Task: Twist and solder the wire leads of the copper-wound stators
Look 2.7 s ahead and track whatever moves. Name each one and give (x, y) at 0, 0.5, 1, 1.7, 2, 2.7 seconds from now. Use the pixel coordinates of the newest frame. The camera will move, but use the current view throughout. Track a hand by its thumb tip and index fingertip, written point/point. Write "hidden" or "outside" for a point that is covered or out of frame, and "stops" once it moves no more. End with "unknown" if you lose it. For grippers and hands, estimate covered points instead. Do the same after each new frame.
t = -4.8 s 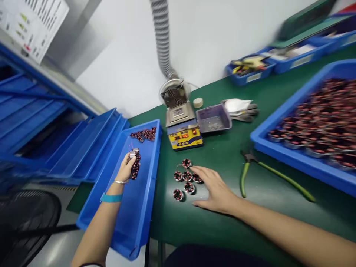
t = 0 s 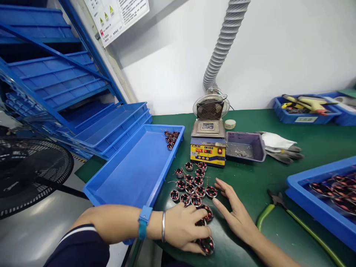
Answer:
handful of copper-wound stators: (205, 228) (194, 216) stops
left hand: (209, 254)/(209, 230) (172, 149)/(169, 141) (176, 145)/(174, 134) (175, 140)/(173, 136) (174, 141)/(174, 138) (169, 144)/(167, 143)

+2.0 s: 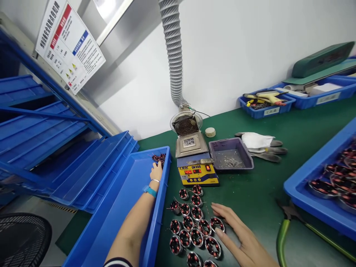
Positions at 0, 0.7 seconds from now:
handful of copper-wound stators: (159, 162) (151, 174)
left hand: (162, 166)/(162, 163) (156, 173)/(154, 171)

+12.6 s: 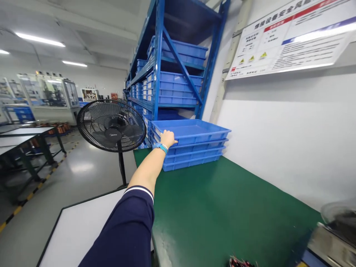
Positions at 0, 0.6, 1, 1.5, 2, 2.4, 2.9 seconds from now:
cluster of copper-wound stators: (240, 263) outside outside (219, 260) (215, 233) (214, 237) (214, 237)
left hand: (181, 140)/(175, 137) outside/(239, 235) outside outside/(233, 265) outside/(239, 257) outside unknown

